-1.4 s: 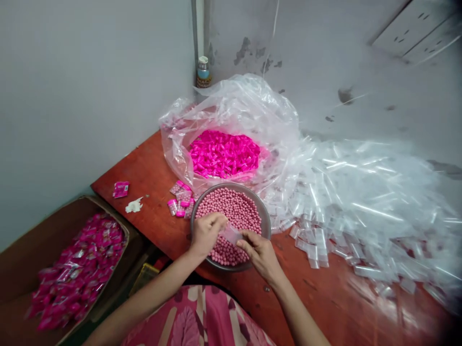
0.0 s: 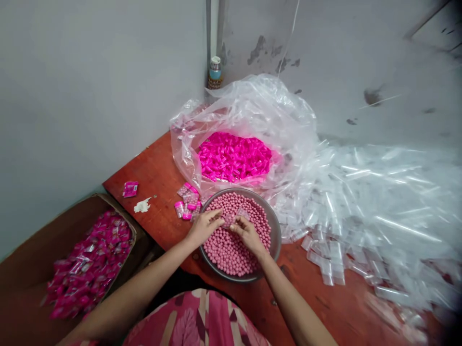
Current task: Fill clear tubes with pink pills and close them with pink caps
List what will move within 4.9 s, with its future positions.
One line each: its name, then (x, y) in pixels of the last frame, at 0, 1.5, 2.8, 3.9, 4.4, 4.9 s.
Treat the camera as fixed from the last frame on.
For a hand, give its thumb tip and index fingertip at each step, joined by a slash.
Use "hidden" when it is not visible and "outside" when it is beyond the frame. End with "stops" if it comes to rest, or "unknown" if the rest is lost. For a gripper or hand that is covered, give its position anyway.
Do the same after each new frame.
clear plastic tube: (226, 222) (202, 201) (234, 231) (183, 202) hidden hidden
clear plastic tube: (243, 215) (243, 215) hidden (243, 220) (227, 223) (229, 227)
pink cap: hidden hidden (259, 236) hidden (231, 215) (233, 220)
left hand: (223, 218)/(226, 209) (202, 203)/(206, 199) (235, 230)/(241, 221) (187, 200)/(187, 194) (224, 219)/(229, 211) (228, 221)/(235, 214)
right hand: (231, 225)/(230, 223) (221, 166)/(220, 163) (262, 241)/(258, 224) (249, 220)/(245, 217) (238, 215)/(228, 211) (236, 219)/(231, 217)

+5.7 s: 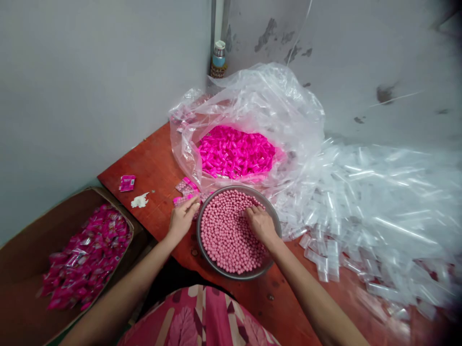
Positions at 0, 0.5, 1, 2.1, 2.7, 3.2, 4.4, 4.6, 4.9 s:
clear plastic tube: hidden (228, 218) (237, 227) (219, 196) (235, 228) hidden hidden hidden hidden
pink cap: hidden hidden hidden (234, 172) (240, 220) hidden hidden hidden hidden
left hand: (198, 205)/(199, 197) (224, 223)/(226, 211) (235, 229)/(242, 220) (215, 199)/(219, 193) (240, 228)/(245, 229) (245, 239)/(246, 246) unknown
right hand: (247, 216)/(244, 216) (229, 224)/(229, 219) (244, 233)/(236, 223) (234, 175)/(232, 171) (248, 230)/(240, 218) (254, 244)/(239, 225) (292, 243)/(289, 235) (294, 240)/(297, 238) (295, 240)/(293, 244)

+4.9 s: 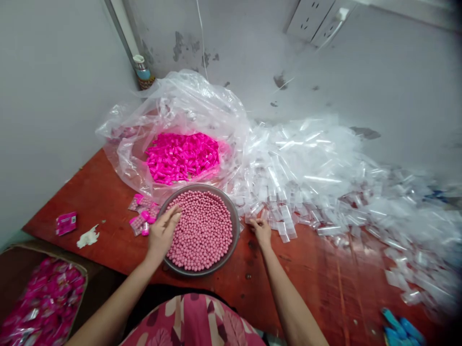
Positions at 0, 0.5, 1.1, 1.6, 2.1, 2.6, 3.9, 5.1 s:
clear plastic tube: (250, 219) (222, 221) (190, 220) (197, 222) (195, 217) (186, 215) (192, 215) (191, 216)
pink cap: hidden hidden hidden hidden hidden (191, 165) (197, 209) (190, 209)
left hand: (178, 216)/(178, 205) (214, 229)/(220, 222) (164, 229)/(168, 219) (184, 226)/(189, 217) (180, 222)/(185, 214) (165, 213)/(170, 206) (181, 219)/(187, 219) (177, 215)/(182, 209)
right hand: (252, 218)/(253, 222) (219, 228)/(221, 218) (185, 220)/(183, 218) (190, 227)/(185, 216) (188, 217)/(187, 216) (180, 162)/(181, 160) (189, 218)/(186, 213) (176, 227)/(179, 202)

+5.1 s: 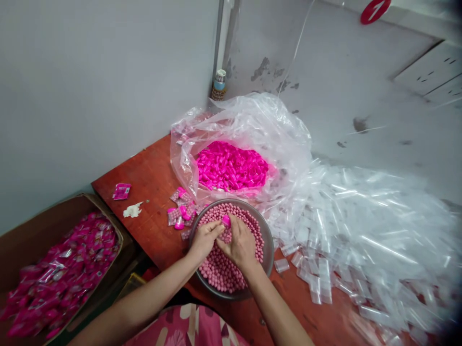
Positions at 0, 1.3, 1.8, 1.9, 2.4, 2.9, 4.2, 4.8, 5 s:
clear plastic tube: (224, 228) (160, 204) stops
clear plastic tube: hidden hidden (226, 234) (230, 235) (235, 244) (221, 230) (235, 233) (236, 246) (230, 249)
pink cap: (226, 220) (168, 204) stops
pink cap: hidden hidden hidden hidden hidden (250, 185) (242, 228) (242, 243) (235, 243)
left hand: (225, 227)/(229, 221) (218, 227)/(220, 219) (222, 236)/(225, 227) (226, 237)/(230, 234) (234, 245)/(240, 242) (219, 226)/(224, 223) (239, 236)/(243, 236) (241, 249)/(235, 255) (235, 251)/(232, 256)
right hand: (220, 237)/(229, 214) (253, 240)/(247, 240) (226, 239)/(228, 233) (229, 242)/(232, 236) (241, 250)/(236, 242) (250, 185)/(249, 184) (247, 239)/(242, 230) (247, 252)/(239, 242) (242, 254)/(233, 243)

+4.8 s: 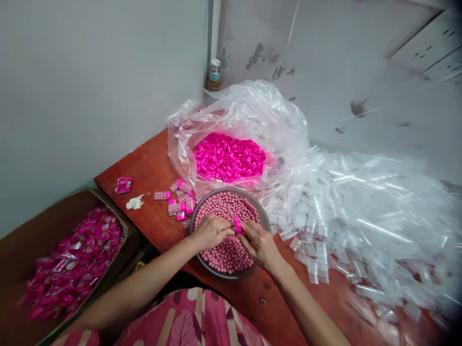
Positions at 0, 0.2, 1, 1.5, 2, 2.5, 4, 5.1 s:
clear plastic tube: (231, 228) (226, 231) (221, 226) (215, 215) hidden hidden hidden hidden
clear plastic tube: hidden hidden hidden hidden hidden hidden (239, 252) (229, 229)
pink cap: (237, 225) (231, 226) (225, 218) (217, 207) hidden hidden hidden hidden
left hand: (235, 230)/(231, 237) (231, 233)/(228, 239) (223, 223)/(228, 224) (219, 214)/(222, 212) unknown
right hand: (241, 233)/(234, 224) (237, 235)/(228, 226) (221, 236)/(227, 211) (214, 224)/(221, 203) (289, 233)/(288, 235) unknown

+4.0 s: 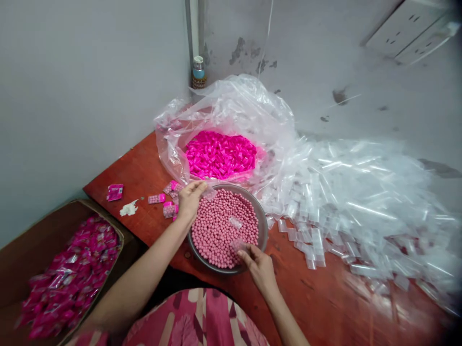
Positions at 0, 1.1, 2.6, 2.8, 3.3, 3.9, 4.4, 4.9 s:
clear plastic tube: (238, 246) (226, 224) (213, 198) (218, 208) (227, 224) (222, 226) (214, 214) (188, 207)
pink cap: hidden hidden (228, 182) (222, 204) (233, 221) (229, 223) (219, 210) hidden
left hand: (212, 188)/(212, 185) (224, 223)/(227, 214) (211, 199)/(216, 195) (219, 208)/(223, 202) (230, 223)/(235, 217) (224, 225)/(230, 217) (209, 212)/(214, 205) (197, 209)/(197, 201)
right hand: (242, 246)/(241, 247) (230, 230)/(227, 217) (228, 185)/(226, 179) (225, 210)/(223, 203) (235, 227)/(233, 220) (234, 219)/(227, 218) (234, 207)/(227, 206) (286, 225)/(285, 221)

